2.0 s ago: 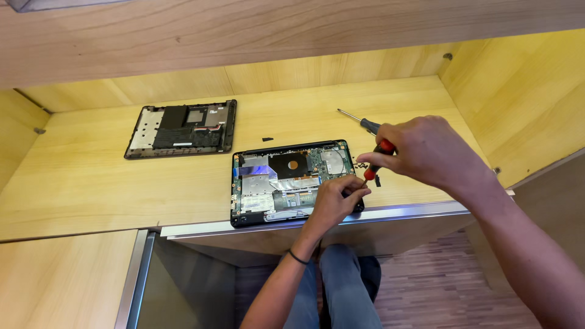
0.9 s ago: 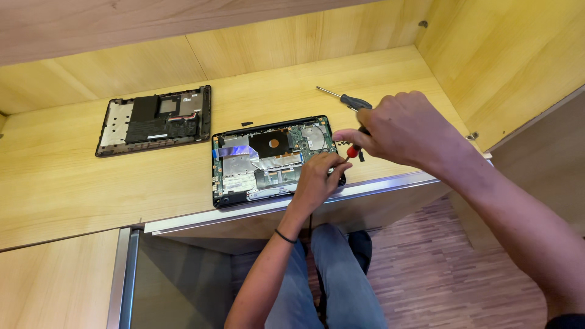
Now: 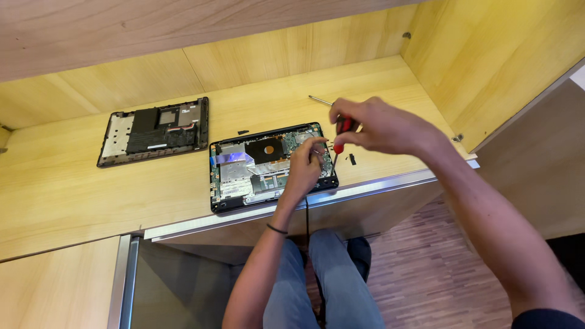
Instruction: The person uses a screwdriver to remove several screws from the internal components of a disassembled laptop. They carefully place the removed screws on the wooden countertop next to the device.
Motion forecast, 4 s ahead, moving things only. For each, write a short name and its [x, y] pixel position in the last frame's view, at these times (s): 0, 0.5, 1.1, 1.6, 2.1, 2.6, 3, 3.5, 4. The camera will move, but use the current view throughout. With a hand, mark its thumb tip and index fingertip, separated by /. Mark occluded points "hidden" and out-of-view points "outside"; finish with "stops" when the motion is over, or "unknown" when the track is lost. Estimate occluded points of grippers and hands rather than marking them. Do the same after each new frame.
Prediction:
red and black screwdriver: [339, 145] [411, 108] [392, 117] [374, 128] [368, 133] [367, 136] [362, 141] [353, 152] [349, 159]
left hand: [315, 157]/[328, 143] [320, 141]/[327, 136] [316, 142]/[315, 129] [305, 150]/[298, 146] [301, 154]/[292, 147] [300, 157]/[295, 150] [309, 162]/[306, 152] [286, 153]/[285, 146] [278, 155]/[278, 150]
right hand: [339, 143]/[332, 122] [425, 100]/[439, 86] [418, 108]/[428, 98] [399, 120]/[407, 112] [391, 129]/[398, 117] [388, 129]/[399, 120] [377, 134]/[390, 122] [375, 152]/[383, 144] [371, 162]/[384, 153]

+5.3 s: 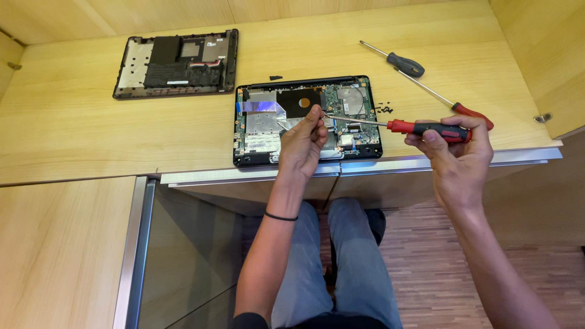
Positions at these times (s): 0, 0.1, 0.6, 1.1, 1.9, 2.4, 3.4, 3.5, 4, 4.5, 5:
red and black screwdriver: [402, 127] [402, 126] [407, 125] [411, 129] [426, 122] [424, 93] [390, 98] [390, 98] [381, 79] [386, 81] [381, 79]
left hand: [317, 109]/[322, 114] [322, 115]/[324, 110] [327, 115]/[335, 109] [324, 119]/[334, 110] [335, 115]/[338, 109] [366, 120]/[369, 119] [352, 135]/[360, 118] [352, 134]/[360, 117] [364, 118]/[361, 103] [359, 113]/[374, 111] [381, 102]/[373, 97]
right hand: [428, 131]/[448, 124] [427, 130]/[447, 124] [433, 132]/[454, 125] [440, 136]/[460, 126] [458, 127]/[477, 118] [435, 92]/[451, 71] [393, 100]/[394, 81] [395, 100]/[397, 81] [360, 73]/[403, 49] [392, 72]/[379, 57] [367, 62]/[413, 46]

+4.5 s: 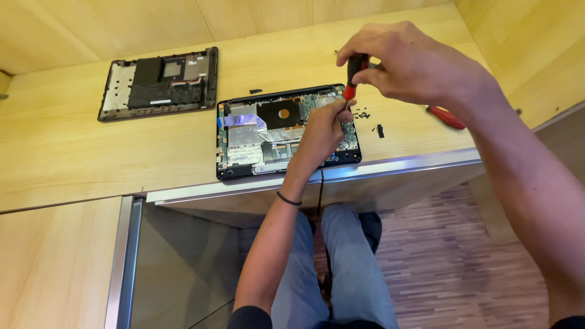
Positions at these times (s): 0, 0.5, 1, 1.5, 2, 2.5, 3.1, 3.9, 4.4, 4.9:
red and black screwdriver: [351, 89] [348, 87] [351, 90] [347, 85] [346, 82] [358, 92] [441, 19] [450, 28] [412, 90] [390, 95]
left hand: [335, 119]/[349, 116] [353, 108]/[346, 104] [347, 112]/[351, 120] [340, 109]/[348, 115] [335, 112]/[349, 111] [349, 112]/[355, 110] [351, 113]/[350, 122] [355, 111]/[354, 112] [334, 110]/[330, 102] [314, 110]/[308, 101]
right hand: [355, 80]/[342, 66] [332, 71]/[375, 54] [336, 84]/[346, 50] [357, 73]/[331, 59] [355, 57]/[340, 56] [344, 76]/[338, 63] outside [466, 2]/outside [440, 69]/[456, 54] [421, 81]/[434, 65]

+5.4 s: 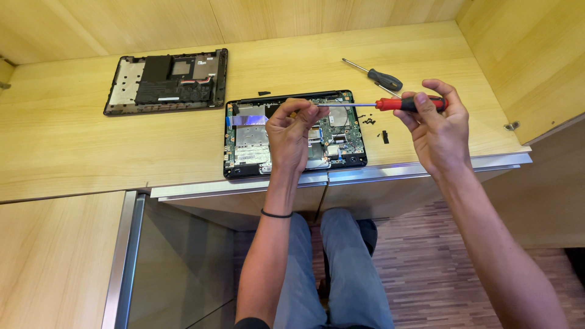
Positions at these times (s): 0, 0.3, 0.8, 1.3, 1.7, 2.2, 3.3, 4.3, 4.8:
red and black screwdriver: [389, 104] [398, 101] [389, 97] [386, 96] [396, 100] [386, 104] [365, 110] [344, 114] [340, 110]
left hand: [314, 107]/[310, 104] [321, 116]/[316, 112] [313, 119]/[309, 112] [315, 124]/[306, 109] [299, 128]/[294, 113] [300, 128]/[296, 115] [318, 141]/[329, 125] [313, 165]/[326, 134] [318, 149]/[331, 129]
right hand: [423, 95]/[430, 84] [427, 87]/[441, 75] [409, 85]/[433, 74] [402, 81]/[429, 69] [421, 85]/[447, 72] [405, 92]/[435, 75] [367, 105]/[388, 83] [341, 110]/[350, 91] [329, 108]/[347, 81]

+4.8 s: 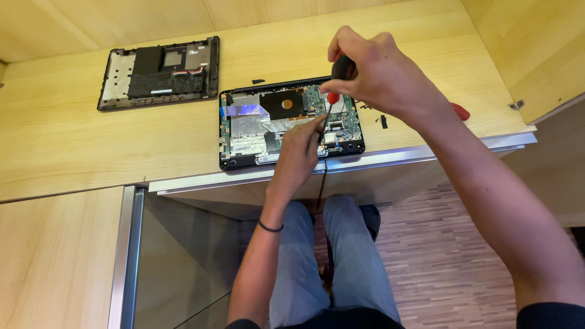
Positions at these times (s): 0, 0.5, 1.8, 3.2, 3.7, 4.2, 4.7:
red and black screwdriver: [334, 95] [335, 101] [327, 100] [422, 31] [369, 62] [369, 58] [361, 62]
left hand: [315, 136]/[326, 115] [320, 129]/[332, 129] [333, 113]/[332, 114] [312, 74]/[310, 74] [278, 80]/[282, 68] [276, 80]/[266, 57] [268, 73]/[255, 56]
right hand: [323, 93]/[340, 63] [355, 86]/[327, 83] [333, 89]/[325, 94] [463, 20]/[473, 8] [405, 54]/[411, 34] [408, 55]/[415, 33] [396, 61]/[403, 45]

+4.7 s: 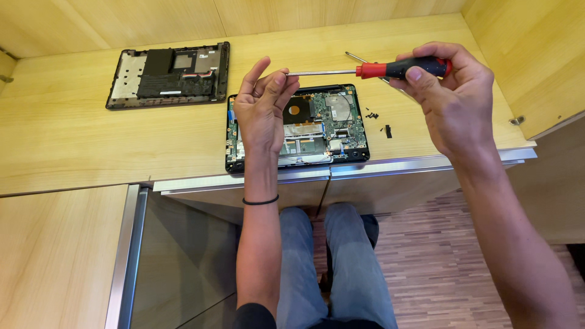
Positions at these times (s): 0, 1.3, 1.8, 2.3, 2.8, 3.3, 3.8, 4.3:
red and black screwdriver: [373, 70] [333, 84] [323, 83] [326, 72] [322, 76] [328, 79] stops
left hand: [281, 78]/[268, 60] [314, 121]/[319, 93] [317, 117]/[315, 88] [333, 97]/[327, 81] [328, 94]/[313, 101] [331, 92]/[327, 101] [359, 122]/[364, 115] [364, 115]/[368, 121]
right hand: [408, 71]/[415, 56] [329, 75]/[334, 62] [309, 75]/[319, 59] [317, 51]/[338, 46] [291, 56]/[332, 46] [296, 57]/[353, 51] [305, 57]/[344, 48] [302, 62]/[340, 48]

